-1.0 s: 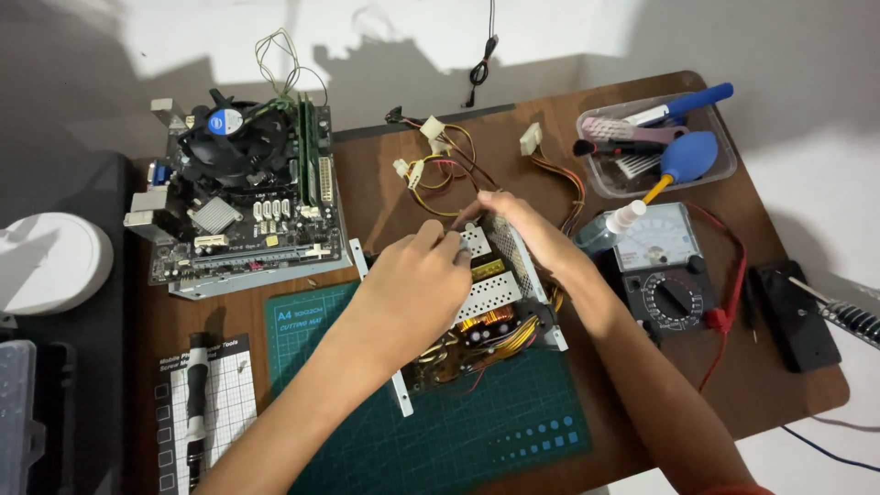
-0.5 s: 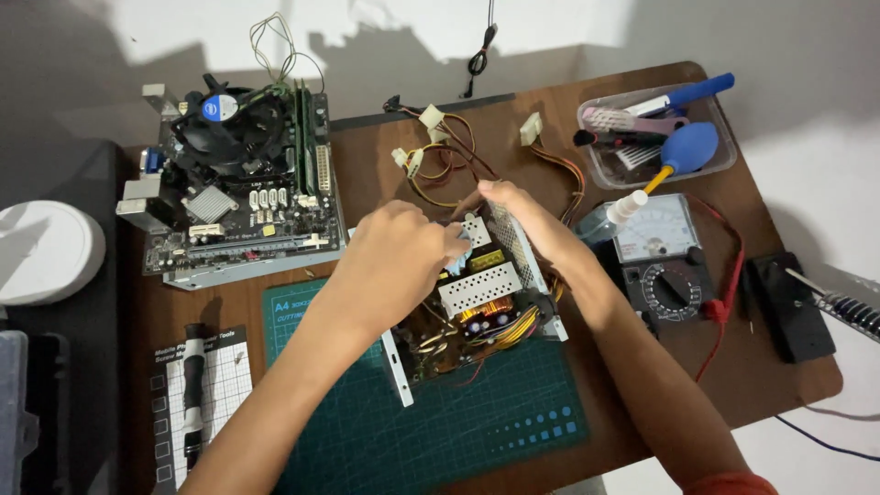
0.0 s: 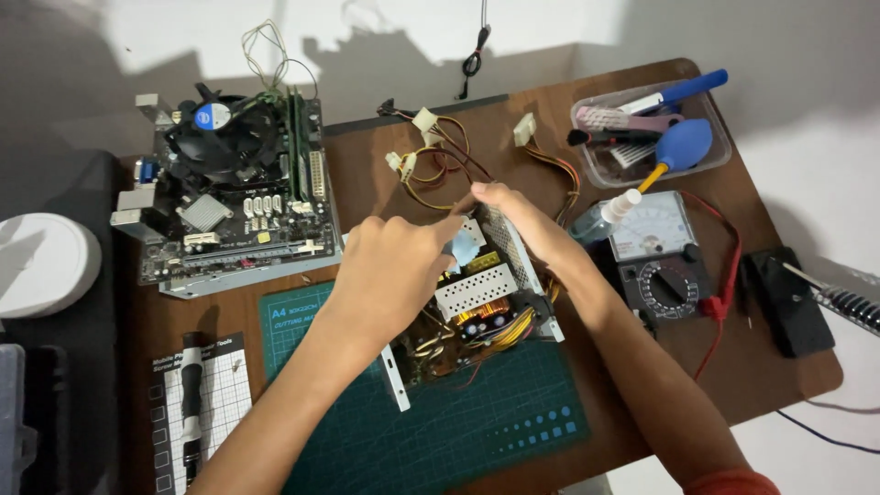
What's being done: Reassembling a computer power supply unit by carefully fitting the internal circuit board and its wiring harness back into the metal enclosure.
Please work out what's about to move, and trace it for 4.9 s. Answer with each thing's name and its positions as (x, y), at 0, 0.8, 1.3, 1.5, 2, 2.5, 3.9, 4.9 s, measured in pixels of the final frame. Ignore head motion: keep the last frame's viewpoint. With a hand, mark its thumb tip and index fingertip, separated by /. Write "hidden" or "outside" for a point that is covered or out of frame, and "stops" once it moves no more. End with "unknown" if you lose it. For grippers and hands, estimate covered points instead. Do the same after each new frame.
small light blue cloth: (465, 249) (470, 251) (461, 222) (455, 230) (469, 245) (474, 242) hidden hidden
left hand: (448, 264)/(435, 250) (442, 253)/(445, 248) (443, 241)/(478, 222) (448, 257)/(465, 237) (436, 246)/(453, 241) (443, 255)/(455, 240) (451, 250)/(471, 232) (479, 260)/(481, 235)
right hand: (461, 185)/(436, 200) (463, 186)/(439, 202) (466, 184)/(445, 212) (464, 182)/(440, 204) (470, 180)/(449, 202) (474, 178)/(457, 181) (475, 179)/(457, 198) (484, 172)/(457, 204)

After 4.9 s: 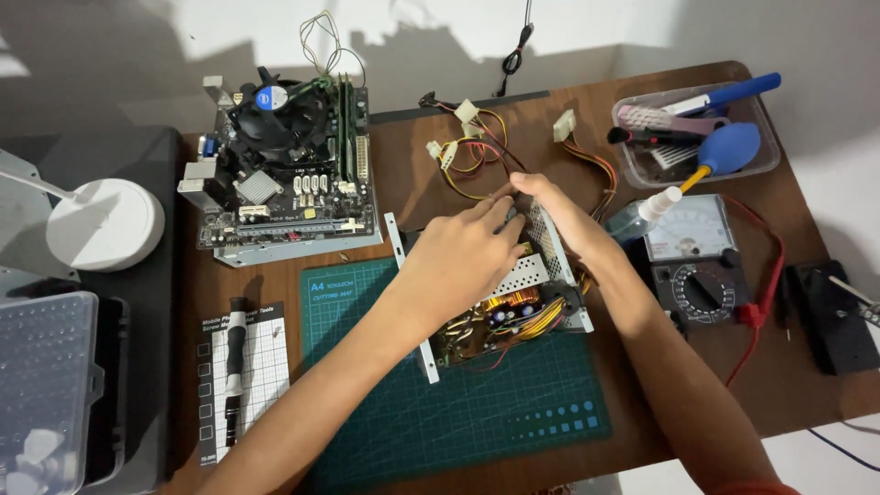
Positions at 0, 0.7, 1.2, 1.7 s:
left hand: (514, 247)/(518, 223) (486, 224)/(518, 200) (484, 230)/(499, 223) (484, 228)/(499, 224)
right hand: (525, 163)/(494, 194) (507, 172)/(497, 178) (509, 176)/(494, 174) (510, 172)/(496, 171)

